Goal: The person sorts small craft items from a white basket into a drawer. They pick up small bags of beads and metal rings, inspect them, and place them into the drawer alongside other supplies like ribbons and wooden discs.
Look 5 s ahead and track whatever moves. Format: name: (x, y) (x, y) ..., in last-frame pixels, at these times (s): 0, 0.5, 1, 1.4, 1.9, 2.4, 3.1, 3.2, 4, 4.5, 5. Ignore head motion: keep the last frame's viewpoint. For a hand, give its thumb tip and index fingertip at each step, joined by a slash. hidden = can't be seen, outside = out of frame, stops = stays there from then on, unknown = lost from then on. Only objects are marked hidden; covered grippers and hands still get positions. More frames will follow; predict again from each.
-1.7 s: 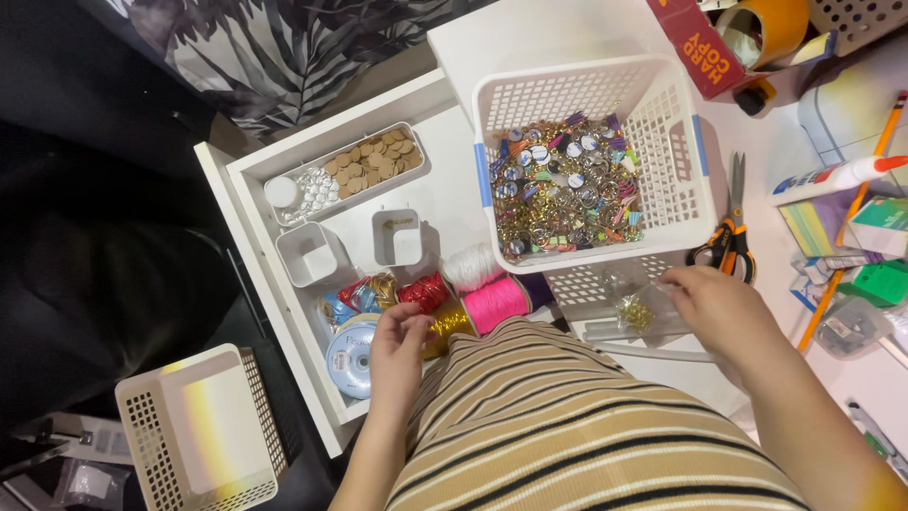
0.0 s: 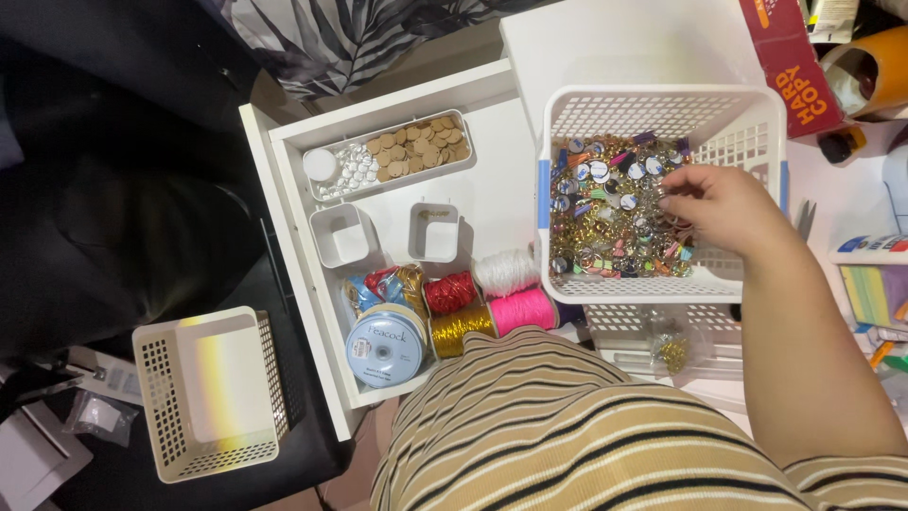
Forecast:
clear plastic pouch: hidden hidden hidden hidden hidden hidden hidden hidden (801, 476) (765, 470) (738, 448)
bunch of silver key rings: hidden hidden hidden (628, 209) (632, 199) (634, 199) (665, 186) (669, 202) hidden hidden hidden
right hand: (666, 204)/(664, 188) (632, 228)/(635, 220) (641, 231)/(632, 207) (629, 210)/(639, 218) (639, 195)/(641, 202) (650, 199)/(645, 196) (666, 195)/(668, 180) (669, 212)/(667, 197) (700, 473)/(696, 464) (763, 480)/(769, 491) (747, 453)/(765, 447)

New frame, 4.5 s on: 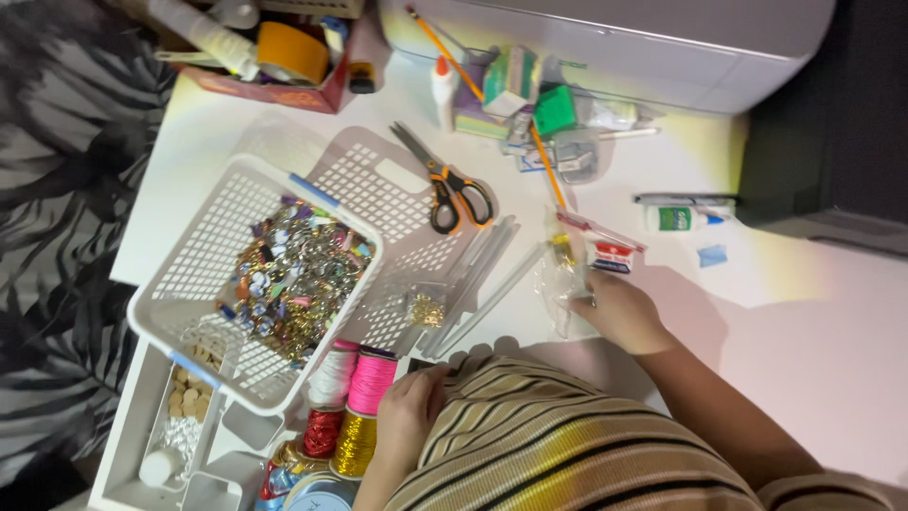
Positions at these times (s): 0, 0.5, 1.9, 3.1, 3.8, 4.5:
clear plastic pouch: (565, 295) (477, 346) (270, 470) (262, 491) (238, 492) outside
bunch of silver key rings: hidden hidden (293, 424) (295, 269) (203, 372) outside
left hand: (439, 385)/(445, 371) (447, 396)/(402, 333) (272, 509)/(249, 488) (245, 502)/(232, 479) (241, 490)/(223, 470) (273, 484)/(241, 470)
right hand: (573, 302)/(590, 299) (491, 337)/(493, 321) (279, 404)/(288, 410) (298, 269)/(307, 266) (203, 365)/(188, 358) (175, 506)/outside

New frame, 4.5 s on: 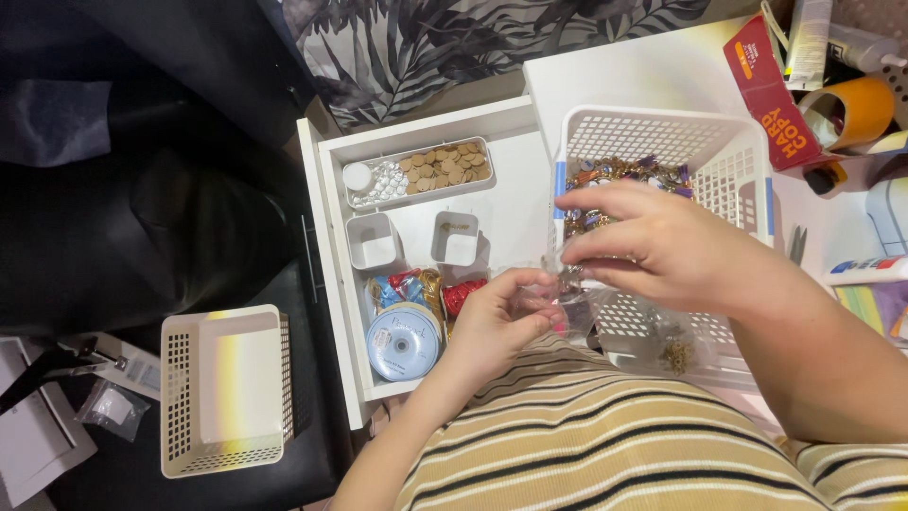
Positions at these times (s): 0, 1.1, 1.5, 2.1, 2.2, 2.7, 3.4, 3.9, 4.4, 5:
clear plastic pouch: (556, 305) (521, 265) (525, 266) (510, 263) stops
bunch of silver key rings: (570, 281) (506, 278) (513, 276) (496, 281) stops
left hand: (555, 318)/(552, 284) (474, 257)/(497, 261) (489, 255)/(508, 239) (470, 258)/(489, 240) (467, 258)/(487, 240) (476, 254)/(492, 241) (482, 257)/(501, 244) (469, 260)/(490, 246) stops
right hand: (585, 266)/(567, 262) (592, 261)/(580, 217) (611, 258)/(567, 207) (644, 256)/(620, 244) (634, 255)/(623, 252) (651, 218)/(646, 216) (596, 223)/(591, 204) (633, 206)/(618, 195) (628, 217)/(626, 216) (637, 210)/(636, 205)

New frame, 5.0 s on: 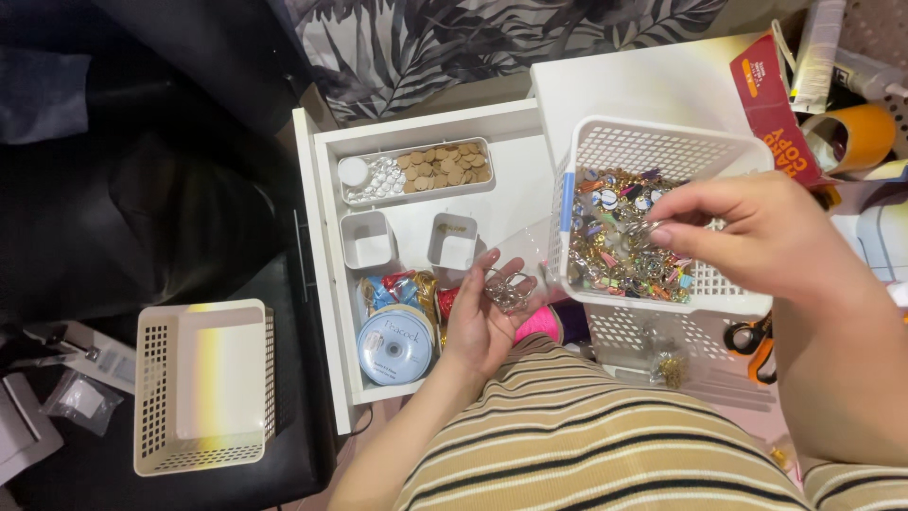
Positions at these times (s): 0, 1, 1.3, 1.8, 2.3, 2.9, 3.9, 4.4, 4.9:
clear plastic pouch: (519, 273) (511, 271) (503, 276) (469, 288) (466, 286) (472, 283) (514, 294) (513, 295) (497, 289)
bunch of silver key rings: (506, 291) (496, 293) (486, 291) (457, 294) (454, 292) (461, 292) (497, 302) (499, 302) (482, 302)
left hand: (477, 269)/(496, 257) (472, 273)/(488, 258) (477, 289)/(481, 262) (455, 306)/(452, 268) (451, 305)/(447, 267) (456, 304)/(454, 269) (501, 311)/(499, 274) (498, 312)/(502, 275) (486, 311)/(481, 274)
right hand: (659, 235)/(658, 230) (656, 202)/(655, 190) (601, 276)/(594, 264) (629, 259)/(626, 256) (673, 242)/(657, 240) (673, 241)/(655, 241) (677, 259)/(657, 256) (617, 304)/(597, 288) (665, 263)/(652, 248)

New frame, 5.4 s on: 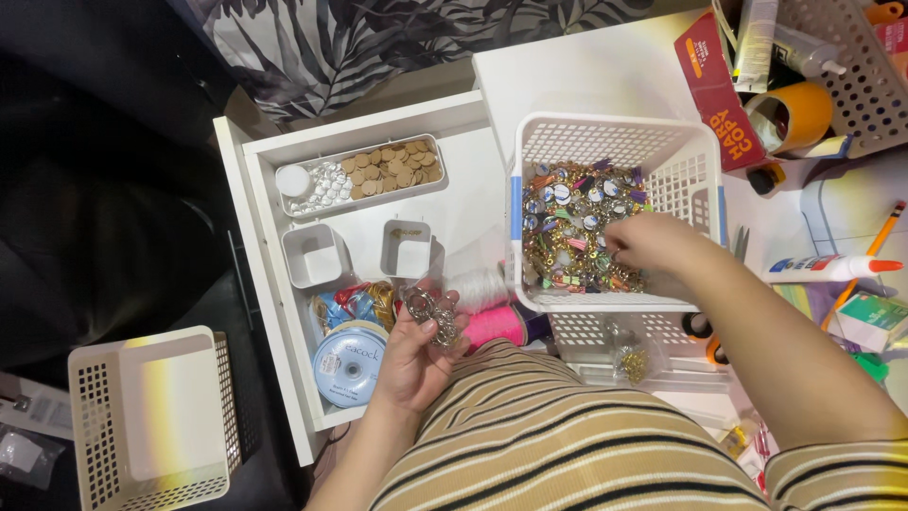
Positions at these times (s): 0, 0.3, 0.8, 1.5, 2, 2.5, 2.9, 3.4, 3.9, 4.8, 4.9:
bunch of silver key rings: (433, 315) (439, 315) (437, 316) (436, 312) (440, 314) (443, 314) (449, 316) (455, 317) (450, 316) (422, 320) (424, 320)
left hand: (437, 324)/(429, 289) (440, 324)/(433, 288) (438, 327)/(432, 292) (437, 325)/(433, 283) (444, 323)/(437, 283) (449, 327)/(443, 286) (455, 327)/(450, 286) (454, 326)/(449, 285) (449, 336)/(453, 287) (420, 345)/(428, 298) (422, 344)/(429, 297)
right hand: (621, 259)/(616, 253) (637, 230)/(622, 218) (624, 243)/(616, 219) (627, 228)/(631, 228) (635, 236)/(633, 234) (562, 298)/(561, 290) (557, 297)/(557, 287) (533, 306)/(525, 294) (617, 219)/(606, 205) (632, 198)/(630, 199) (637, 194)/(638, 196)

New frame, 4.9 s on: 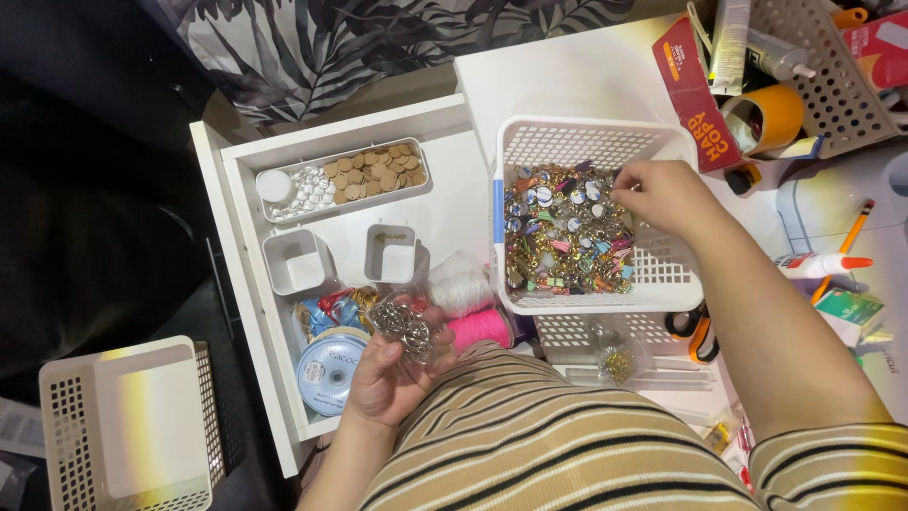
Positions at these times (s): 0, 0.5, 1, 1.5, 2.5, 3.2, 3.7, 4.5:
left hand: (402, 348)/(410, 301) (393, 351)/(403, 303) (393, 352)/(401, 303) (393, 352)/(400, 302) (397, 351)/(407, 302) (398, 351)/(406, 302) (397, 351)/(403, 303) (427, 340)/(424, 301)
right hand: (616, 195)/(617, 197) (593, 204)/(619, 210) (606, 204)/(597, 193) (603, 202)/(592, 201) (619, 191)/(606, 183) (614, 201)/(604, 181) (614, 244)/(621, 234) (608, 228)/(607, 228)

